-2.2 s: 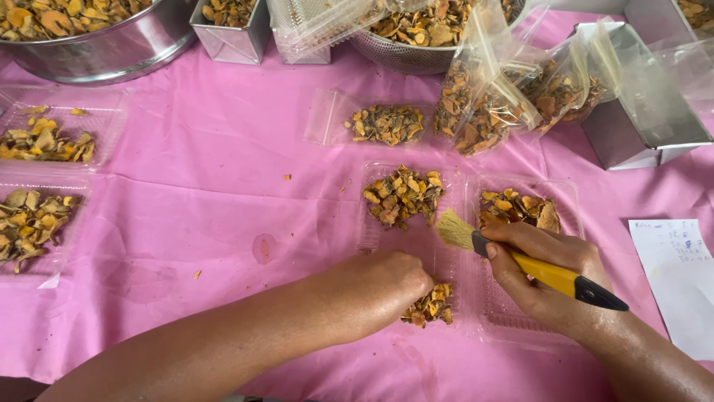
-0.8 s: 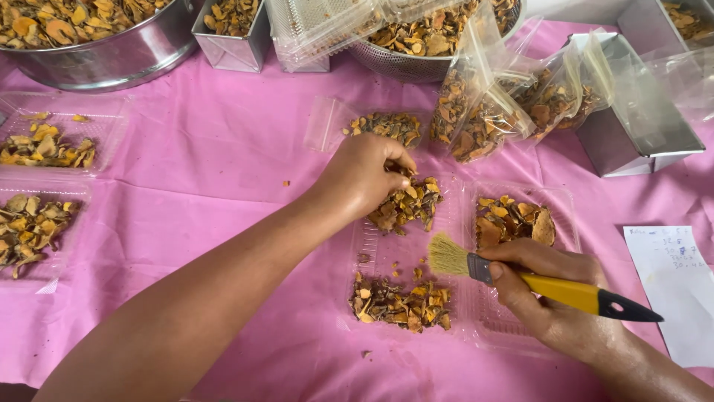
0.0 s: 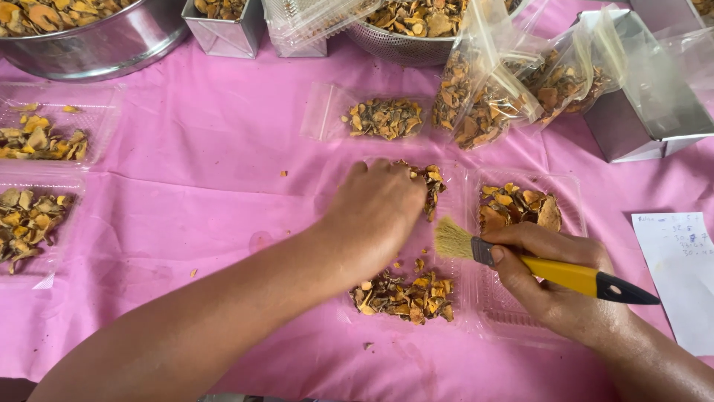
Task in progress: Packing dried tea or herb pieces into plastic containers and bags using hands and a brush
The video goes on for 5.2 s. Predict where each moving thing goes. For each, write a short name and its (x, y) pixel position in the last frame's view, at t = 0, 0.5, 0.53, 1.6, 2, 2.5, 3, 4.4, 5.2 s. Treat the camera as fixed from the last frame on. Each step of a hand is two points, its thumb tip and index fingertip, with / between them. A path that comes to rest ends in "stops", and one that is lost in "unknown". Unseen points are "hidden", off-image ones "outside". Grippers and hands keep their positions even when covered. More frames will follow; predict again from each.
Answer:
yellow-handled brush: (540, 267) (536, 263) (536, 263) (528, 264) (529, 268) (536, 271) (540, 316) (552, 301) (530, 289)
left hand: (401, 230)/(400, 220) (394, 289)/(412, 294) (395, 290)/(421, 295) (402, 309)/(402, 318) (392, 299)/(400, 313) (375, 291)/(398, 303) (416, 282)/(421, 273) (420, 233)/(417, 223) (397, 208)/(407, 191)
right hand: (499, 251)/(486, 240) (496, 248)/(483, 235) (496, 248)/(483, 235) (490, 249)/(478, 235) (491, 251)/(479, 237) (497, 254)/(485, 239) (495, 297)/(478, 282) (505, 283)/(491, 267) (484, 273)/(472, 261)

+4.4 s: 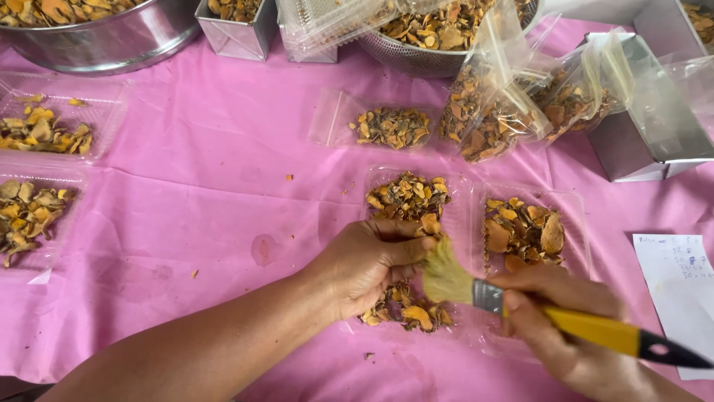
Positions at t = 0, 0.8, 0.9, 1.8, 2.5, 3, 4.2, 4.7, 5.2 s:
yellow-handled brush: (561, 320) (539, 306) (538, 305) (536, 298) (538, 291) (571, 326) (531, 327) (536, 304) (526, 288)
pinch of dried herb pieces: hidden hidden hidden hidden hidden (421, 282) hidden (433, 209) (433, 209)
left hand: (428, 245)/(425, 235) (404, 218)/(414, 202) (399, 225)/(414, 200) (420, 311)/(420, 321) (414, 315)/(426, 330) (422, 285)/(425, 286) (388, 182)/(401, 188) (401, 237)/(424, 232) (421, 324)/(436, 319)
right hand: (514, 300)/(499, 283) (493, 289)/(481, 276) (492, 287)/(481, 274) (494, 278)/(483, 267) (499, 272)/(491, 264) (534, 304)/(525, 273) (490, 303)/(478, 286) (494, 279)/(485, 261) (491, 268)/(480, 253)

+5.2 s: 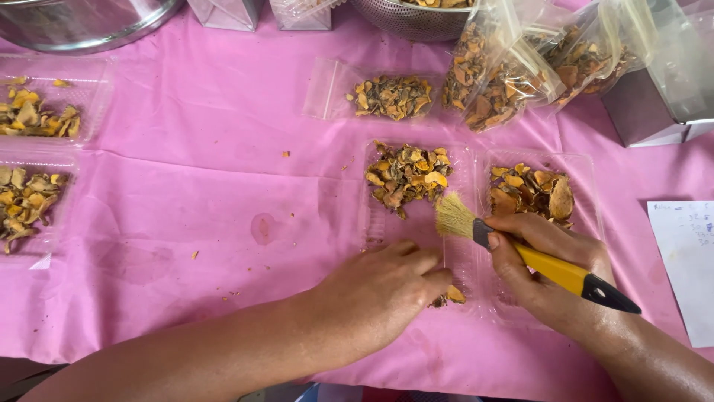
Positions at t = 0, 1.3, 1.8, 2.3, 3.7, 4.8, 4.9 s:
yellow-handled brush: (533, 258) (533, 260) (582, 287) (540, 294) (551, 261) (550, 253) (549, 255)
left hand: (424, 297)/(440, 292) (393, 296)/(395, 307) (418, 251)/(426, 230) (421, 249)/(422, 236) (411, 153)/(421, 162) (406, 280)/(400, 288) (403, 281)/(404, 286)
right hand: (497, 239)/(485, 224) (495, 241)/(484, 230) (532, 263)/(524, 230) (499, 279)/(482, 258) (507, 246)/(491, 237) (509, 235)/(500, 229) (508, 236)/(498, 230)

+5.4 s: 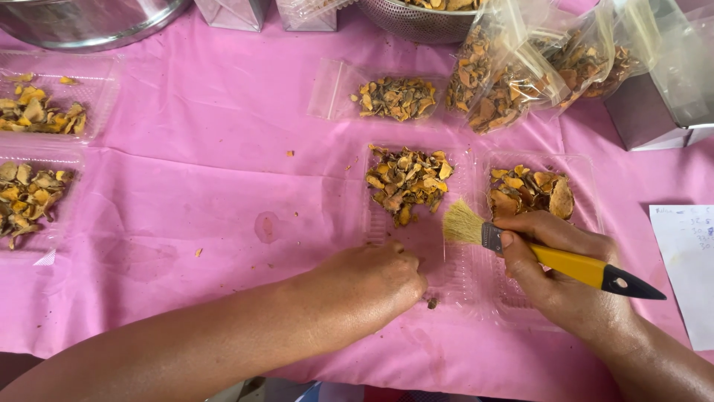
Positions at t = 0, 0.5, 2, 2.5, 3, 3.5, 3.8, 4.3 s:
yellow-handled brush: (549, 257) (557, 260) (553, 272) (543, 271) (539, 268) (536, 263) (540, 265) (574, 321)
left hand: (391, 293)/(396, 306) (374, 294)/(384, 305) (393, 160)/(405, 156) (400, 252)/(413, 249) (406, 306)/(437, 306) (394, 295)/(411, 306) (388, 287)/(408, 296) (423, 247)/(430, 233)
right hand: (509, 239)/(498, 231) (514, 241)/(503, 231) (508, 252)/(496, 238) (501, 249)/(489, 238) (499, 248)/(485, 236) (499, 246)/(486, 234) (504, 249)/(491, 233) (524, 296)/(513, 266)

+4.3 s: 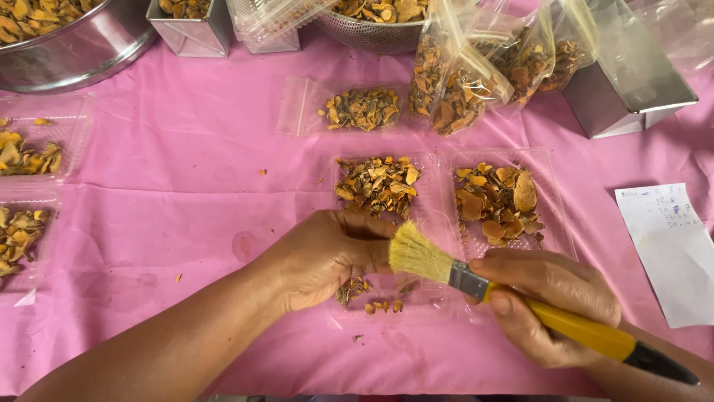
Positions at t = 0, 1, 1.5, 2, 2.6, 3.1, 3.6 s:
yellow-handled brush: (535, 312) (507, 267) (505, 264) (502, 261) (500, 261) (500, 260) (505, 294)
left hand: (395, 251)/(402, 237) (387, 253)/(407, 243) (366, 302)/(371, 295) (353, 305)/(359, 298) (377, 310)/(387, 311) (372, 307)/(366, 324) (404, 245)/(415, 233)
right hand: (488, 291)/(475, 263) (469, 250)/(455, 240) (469, 248)/(456, 239) (467, 246)/(453, 238) (464, 246)/(451, 236) (464, 244)/(451, 236) (470, 286)/(461, 256)

